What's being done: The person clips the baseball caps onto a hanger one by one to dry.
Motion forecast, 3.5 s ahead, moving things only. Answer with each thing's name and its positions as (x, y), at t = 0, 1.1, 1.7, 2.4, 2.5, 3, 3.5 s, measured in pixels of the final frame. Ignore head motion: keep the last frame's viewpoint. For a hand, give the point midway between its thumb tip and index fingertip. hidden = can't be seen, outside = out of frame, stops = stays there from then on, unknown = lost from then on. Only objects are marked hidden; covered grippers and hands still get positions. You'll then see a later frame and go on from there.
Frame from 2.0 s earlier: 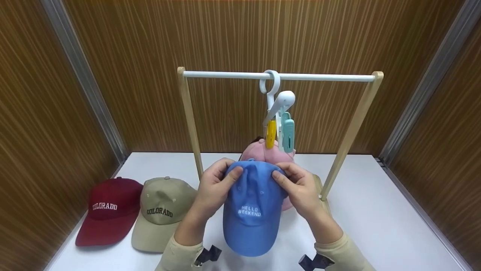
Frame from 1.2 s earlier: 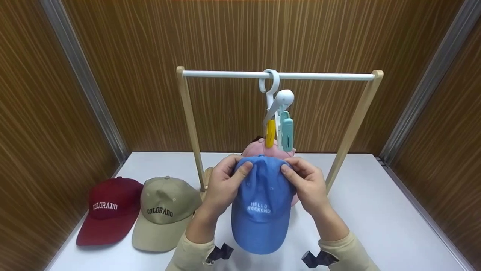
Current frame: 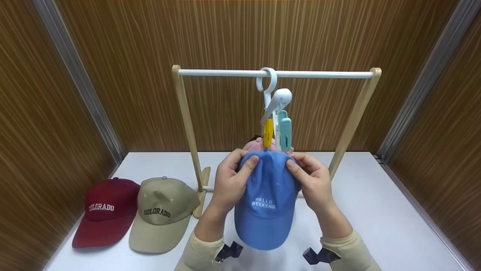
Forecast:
left hand: (261, 159) (253, 156) stops
right hand: (291, 160) (286, 155) (280, 142) (271, 127) (270, 126) (269, 123) (269, 121)

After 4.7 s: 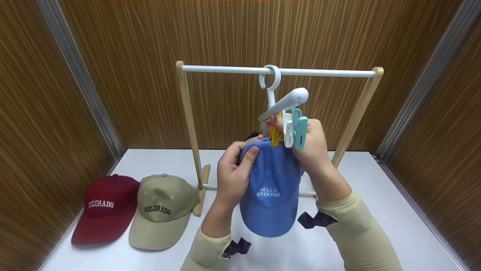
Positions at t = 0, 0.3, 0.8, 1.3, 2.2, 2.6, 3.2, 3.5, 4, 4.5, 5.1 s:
blue baseball cap: (270, 187) (271, 186) (272, 184) (270, 182) (269, 180) (268, 181) (265, 177) (265, 177) stops
left hand: (260, 148) (262, 146) (262, 143) (262, 142) (261, 143) (260, 144) (254, 146) (252, 150) (246, 159) (241, 165) (232, 167)
right hand: (277, 119) (280, 123) (277, 120) (277, 120) (281, 135) (281, 141) (283, 148) (284, 155) (285, 161) (285, 164) (283, 168)

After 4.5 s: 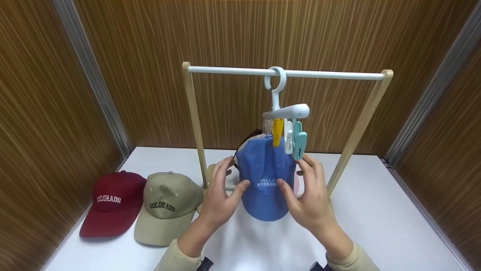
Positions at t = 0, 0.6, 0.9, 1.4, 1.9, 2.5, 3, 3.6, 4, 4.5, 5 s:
left hand: (245, 167) (236, 168) (227, 166) (212, 163) (199, 161) (189, 163) (181, 165) (173, 166) (169, 166) (165, 168) (162, 169)
right hand: (289, 166) (288, 171) (282, 175) (274, 182) (260, 191) (243, 204) (231, 211) (217, 206) (209, 203) (202, 200) (196, 196)

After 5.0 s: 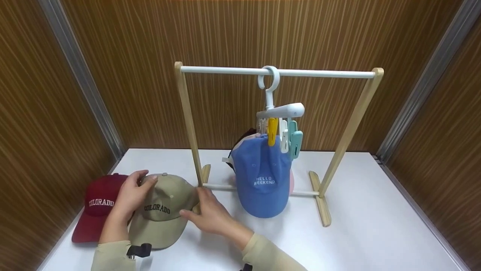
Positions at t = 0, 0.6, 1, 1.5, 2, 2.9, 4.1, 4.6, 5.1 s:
khaki baseball cap: (161, 210) (161, 210) (161, 209) (161, 210) (162, 211) (164, 214) (166, 216) stops
left hand: (156, 171) (155, 174) (155, 175) (157, 175) (159, 177) (162, 179) (165, 185) stops

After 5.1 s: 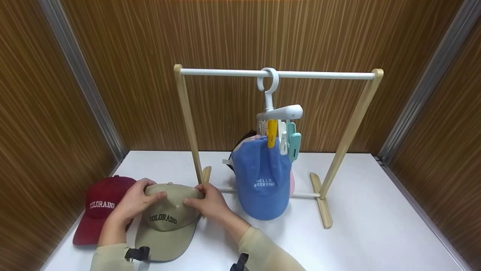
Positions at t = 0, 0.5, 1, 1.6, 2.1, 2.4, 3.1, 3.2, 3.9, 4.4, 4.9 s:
khaki baseball cap: (167, 221) (168, 220) (168, 219) (170, 218) (172, 217) (173, 216) (178, 212) (179, 212) (187, 214) (195, 216) (206, 220)
left hand: (167, 188) (167, 188) (165, 190) (164, 192) (165, 194) (165, 193) (168, 192) (169, 193) (179, 194) (187, 195) (198, 196)
right hand: (194, 193) (193, 194) (190, 195) (189, 196) (188, 197) (189, 197) (195, 196) (197, 196) (206, 198) (215, 200) (225, 201)

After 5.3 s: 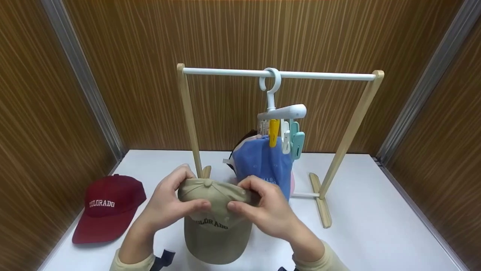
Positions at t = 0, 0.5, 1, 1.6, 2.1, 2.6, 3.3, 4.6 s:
khaki baseball cap: (216, 219) (230, 217) (239, 214) (248, 212) (253, 210) (258, 208) (263, 207) (263, 201)
left hand: (207, 194) (222, 191) (232, 190) (242, 186) (248, 181) (254, 178) (259, 176) (265, 169)
right hand: (235, 198) (251, 194) (261, 191) (271, 188) (279, 186) (284, 184) (290, 183) (295, 175)

